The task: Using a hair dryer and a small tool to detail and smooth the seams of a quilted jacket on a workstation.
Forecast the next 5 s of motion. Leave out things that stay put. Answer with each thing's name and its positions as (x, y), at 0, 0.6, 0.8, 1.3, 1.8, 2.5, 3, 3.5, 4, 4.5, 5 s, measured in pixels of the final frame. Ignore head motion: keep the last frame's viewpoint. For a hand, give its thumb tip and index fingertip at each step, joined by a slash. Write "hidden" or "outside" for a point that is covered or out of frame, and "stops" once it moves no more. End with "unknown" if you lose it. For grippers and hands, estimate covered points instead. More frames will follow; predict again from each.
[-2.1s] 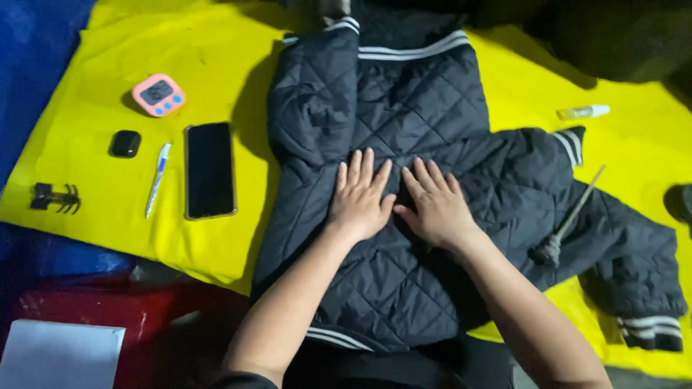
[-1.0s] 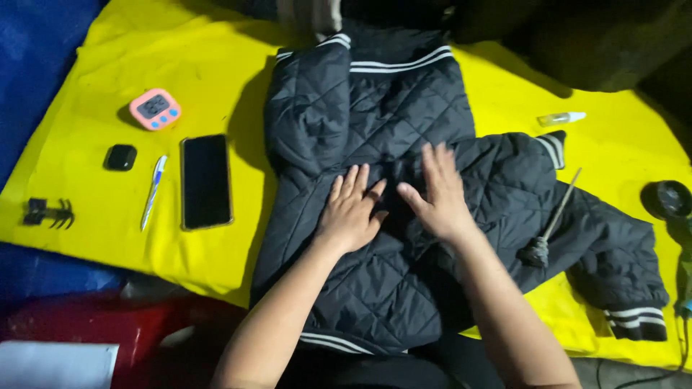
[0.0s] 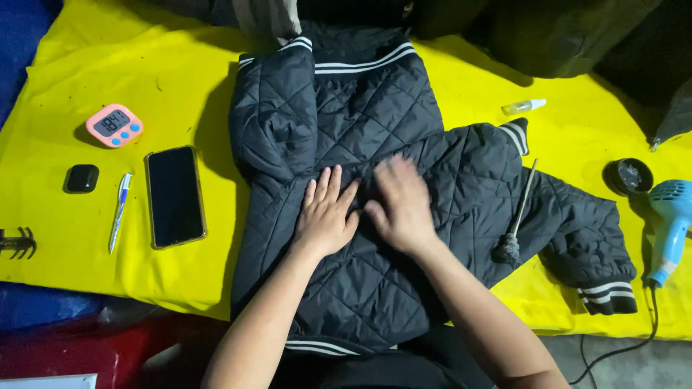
thin stick tool with cloth-wrapped tip: (520, 211) (520, 211) (520, 211) (520, 211) (520, 211) (520, 211) (520, 211) (525, 210) outside (660, 166) (532, 175)
right hand: (366, 205)/(377, 166) (372, 203)/(394, 153) (367, 223)/(374, 179) (365, 210)/(380, 165) (363, 218)/(368, 180) (363, 216)/(370, 174) (438, 225)/(442, 206) (490, 242)/(509, 216) outside/(686, 169) (636, 178)/(635, 172) (476, 182)/(470, 184)

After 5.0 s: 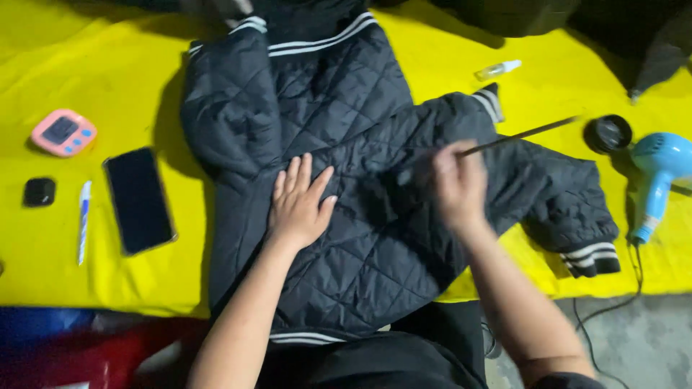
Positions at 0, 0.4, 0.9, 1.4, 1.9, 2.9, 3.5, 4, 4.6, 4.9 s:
thin stick tool with cloth-wrapped tip: (492, 144) (386, 187) (378, 187) (424, 156) (439, 152) (377, 168) (371, 168) (375, 167) (387, 177) (443, 149)
right hand: (445, 155)/(441, 157) (356, 213)/(360, 207) (344, 211)/(348, 202) (385, 183)/(393, 178) (405, 172)/(415, 166) (348, 195)/(354, 187) (341, 200)/(349, 190) (341, 189)/(347, 178) (344, 192)/(347, 183) (393, 161)/(401, 155)

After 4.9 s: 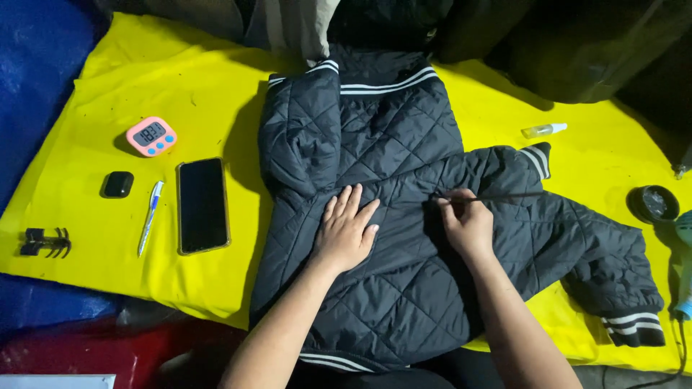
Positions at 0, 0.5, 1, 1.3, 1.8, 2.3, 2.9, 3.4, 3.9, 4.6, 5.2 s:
thin stick tool with cloth-wrapped tip: (489, 197) (462, 203) (435, 200) (482, 188) (492, 189) (461, 181) (448, 191) (440, 208) (431, 229) (476, 231) (438, 260)
left hand: (375, 225)/(376, 200) (371, 227)/(376, 203) (372, 230)/(373, 206) (372, 231)/(374, 206) (374, 230)/(375, 204) (374, 229)/(374, 204) (373, 230)/(375, 205) (373, 229)/(375, 205) (373, 229)/(376, 204) (366, 239)/(366, 215) (314, 309)/(311, 273)
right hand: (438, 202)/(446, 197) (415, 213)/(425, 207) (391, 204)/(394, 202) (437, 186)/(443, 182) (438, 188)/(445, 185) (423, 197)/(433, 193) (409, 199)/(417, 195) (405, 214)/(411, 210) (391, 238)/(397, 229) (425, 234)/(430, 231) (388, 262)/(389, 255)

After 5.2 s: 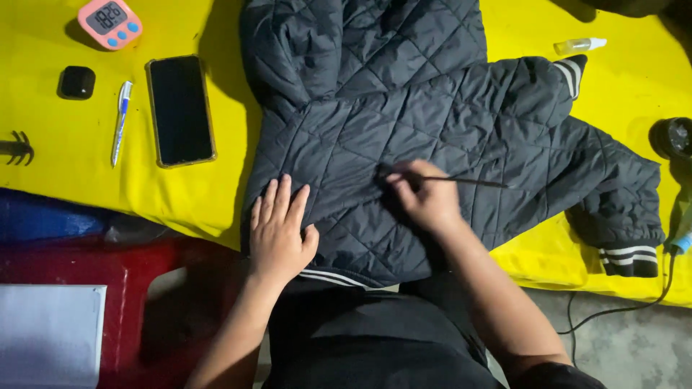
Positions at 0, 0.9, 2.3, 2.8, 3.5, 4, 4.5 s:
black quilted jacket: (395, 130) (426, 85) (436, 57) stops
thin stick tool with cloth-wrapped tip: (446, 179) (490, 139) (442, 214) (518, 144) (517, 175) (510, 190) (470, 193)
left hand: (311, 225)/(307, 188) (377, 144)/(372, 94) (380, 183)/(373, 156) (405, 178)/(421, 152) (383, 182)/(390, 151) (380, 188)/(386, 160) (384, 193)/(385, 169)
right hand: (391, 180)/(393, 173) (442, 128)/(450, 129) (394, 212)/(391, 205) (463, 151)/(466, 147) (461, 180)/(463, 175) (456, 192)/(461, 189) (430, 196)/(431, 191)

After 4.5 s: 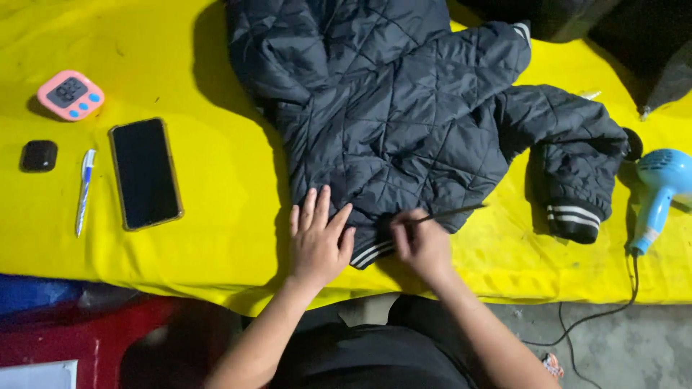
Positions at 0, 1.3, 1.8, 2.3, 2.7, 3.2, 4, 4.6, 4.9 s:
thin stick tool with cloth-wrapped tip: (435, 217) hidden (409, 236) (425, 239) (463, 224) (464, 213) (403, 213) (398, 218) (404, 204)

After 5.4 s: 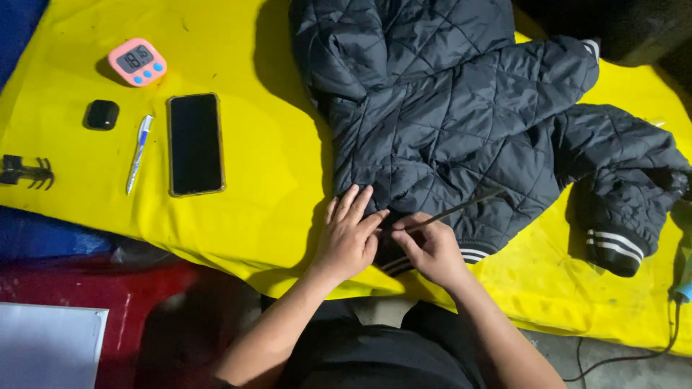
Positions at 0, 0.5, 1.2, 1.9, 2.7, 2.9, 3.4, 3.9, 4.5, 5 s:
black quilted jacket: (438, 104) (438, 104) (438, 104) (438, 104) (438, 104) (438, 104) (438, 104) (440, 106) (418, 116) (418, 116)
thin stick tool with cloth-wrapped tip: (444, 213) (455, 216) (438, 223) (509, 228) (442, 242) (501, 241) (476, 238) (496, 229) (492, 197) (492, 209)
left hand: (377, 233)/(387, 214) (378, 229)/(387, 215) (378, 230)/(388, 214) (378, 229)/(386, 214) (396, 236)/(403, 206) (402, 234)/(405, 203) (385, 223)/(381, 190) (361, 198)/(360, 172) (382, 246)/(393, 221) (375, 245)/(388, 228)
right hand: (392, 239)/(393, 231) (403, 237)/(402, 231) (403, 249)/(403, 247) (443, 231)/(448, 229) (401, 248)/(402, 238) (443, 242)/(447, 236) (422, 244)/(424, 236) (432, 231)/(438, 227) (437, 217)/(442, 212) (454, 212)/(461, 212)

